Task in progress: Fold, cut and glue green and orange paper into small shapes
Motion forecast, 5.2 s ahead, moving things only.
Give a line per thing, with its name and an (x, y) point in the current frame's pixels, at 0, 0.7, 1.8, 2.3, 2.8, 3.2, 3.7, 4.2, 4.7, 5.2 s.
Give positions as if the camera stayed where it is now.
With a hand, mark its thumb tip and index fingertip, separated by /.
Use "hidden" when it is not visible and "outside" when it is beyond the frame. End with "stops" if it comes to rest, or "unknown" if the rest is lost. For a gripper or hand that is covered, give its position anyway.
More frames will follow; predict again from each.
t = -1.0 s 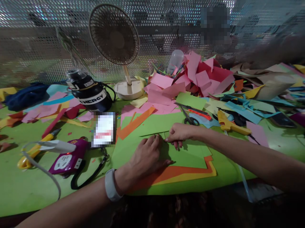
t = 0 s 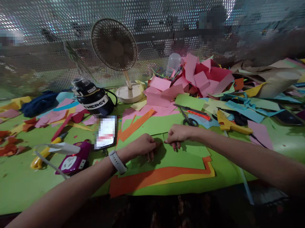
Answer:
folded green paper piece: (161, 139) (160, 132) (166, 120) (165, 123) (156, 119) (166, 116) (174, 138) (166, 127) (168, 128) (174, 133)
left hand: (163, 144)/(153, 155) (155, 142)/(144, 154) (168, 119)/(166, 122) unknown
right hand: (161, 147)/(172, 146) (165, 134)/(166, 132) (170, 118)/(177, 124) (167, 126)/(173, 128) (174, 122)/(177, 124) (176, 116)/(176, 117) (178, 126)/(176, 126) (175, 123)/(170, 122) (174, 124)/(169, 121) (174, 119)/(173, 122)

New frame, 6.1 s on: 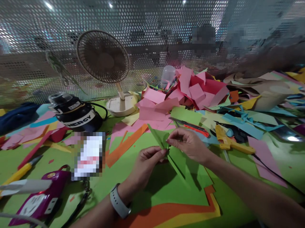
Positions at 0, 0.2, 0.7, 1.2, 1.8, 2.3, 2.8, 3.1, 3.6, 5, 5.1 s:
folded green paper piece: (170, 152) (171, 154) (171, 155) (170, 157) (171, 158) (170, 157) (168, 158) (166, 157) (166, 161) (167, 152) (167, 152)
left hand: (168, 152)/(166, 155) (169, 153)/(166, 155) (170, 150)/(161, 160) stops
right hand: (166, 142)/(169, 142) (165, 143)/(168, 137) (165, 143)/(165, 135) (163, 149)/(168, 145) (162, 152)/(169, 147) (164, 147)/(168, 147) (163, 143)/(170, 146) (162, 144)/(171, 149) (161, 150)/(170, 152) (163, 142)/(172, 146) (163, 143)/(171, 146)

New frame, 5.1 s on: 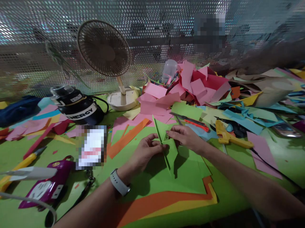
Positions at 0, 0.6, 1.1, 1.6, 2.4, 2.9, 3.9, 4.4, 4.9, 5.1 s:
folded green paper piece: (168, 144) (162, 137) (162, 137) (160, 137) (162, 139) (163, 139) (162, 138) (162, 138) (163, 141) (162, 141)
left hand: (170, 146)/(162, 140) (162, 138)/(157, 136) (163, 138)/(156, 134) (162, 137)/(157, 133) (162, 139)/(157, 132) (163, 139)/(160, 133) (165, 138)/(159, 137) (166, 138)/(158, 135) (166, 138)/(160, 133) (167, 140)/(160, 134)
right hand: (164, 135)/(172, 139) (163, 139)/(168, 139) (165, 138)/(162, 135) (168, 140)/(163, 135) (169, 143)/(166, 141) (170, 144)/(167, 143) (171, 140)/(167, 137) (164, 143)/(172, 144) (167, 140)/(172, 145) (167, 143)/(171, 146)

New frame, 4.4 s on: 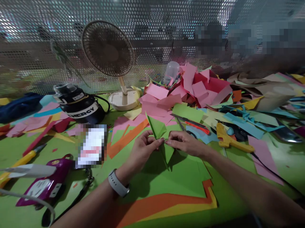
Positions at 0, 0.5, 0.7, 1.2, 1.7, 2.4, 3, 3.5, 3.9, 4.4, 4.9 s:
folded green paper piece: (163, 139) (163, 142) (163, 142) (163, 142) (163, 143) (165, 145) (163, 152) (162, 152) (163, 155) (163, 154) (164, 144)
left hand: (166, 140)/(158, 136) (166, 140)/(161, 134) (167, 142)/(160, 136) (169, 144)/(162, 136) (166, 144)/(159, 139) (168, 144)/(159, 144) (171, 146)/(164, 140) (170, 144)/(164, 139) (172, 148)/(168, 149) (172, 149)/(169, 152) unknown
right hand: (165, 145)/(172, 146) (167, 142)/(172, 146) (167, 144)/(172, 148) (167, 145)/(172, 148) (169, 143)/(172, 147) (169, 136)/(175, 145) (165, 147)/(170, 151) (174, 124)/(180, 135) (165, 141)/(174, 142) (163, 146)/(174, 147) (165, 136)/(175, 140)

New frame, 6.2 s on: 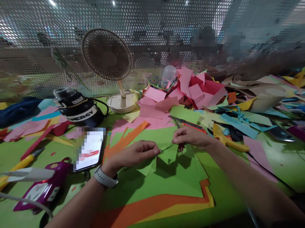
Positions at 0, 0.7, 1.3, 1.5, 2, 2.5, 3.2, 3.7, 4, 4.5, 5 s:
folded green paper piece: (161, 155) (161, 127) (158, 134) (157, 134) (151, 135) (153, 135) stops
left hand: (163, 151)/(156, 160) (128, 121)/(136, 121) (161, 138)/(161, 139) (159, 136)/(161, 138) (153, 131)/(151, 136) (159, 136)/(158, 143) (160, 138)/(160, 139) (160, 138)/(160, 140) (161, 139)/(160, 140) (164, 141)/(162, 142) (163, 140)/(161, 144)
right hand: (171, 143)/(174, 145) (167, 133)/(167, 135) (160, 145)/(161, 144) (159, 148)/(162, 147) (165, 142)/(158, 136) (163, 146)/(161, 149) (164, 138)/(168, 142) (163, 138)/(168, 141) (163, 139)/(168, 142) (163, 142)/(166, 143) (162, 142)/(165, 144)

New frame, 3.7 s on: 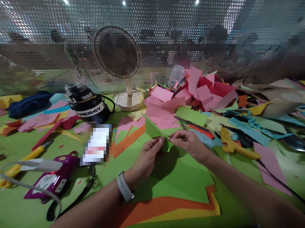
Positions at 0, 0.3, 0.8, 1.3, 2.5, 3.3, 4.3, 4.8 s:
left hand: (167, 139)/(166, 141) (167, 140)/(166, 141) (170, 142)/(167, 143) (170, 141)/(167, 145) (168, 139)/(164, 140) (170, 146)/(164, 150) (170, 142)/(165, 142) (169, 140)/(164, 141)
right hand: (169, 139)/(174, 143) (169, 140)/(174, 143) (168, 143)/(172, 144) (168, 144)/(170, 146) (167, 146)/(168, 152) (171, 156)/(172, 159) (166, 151)/(171, 155) (164, 156)/(168, 158)

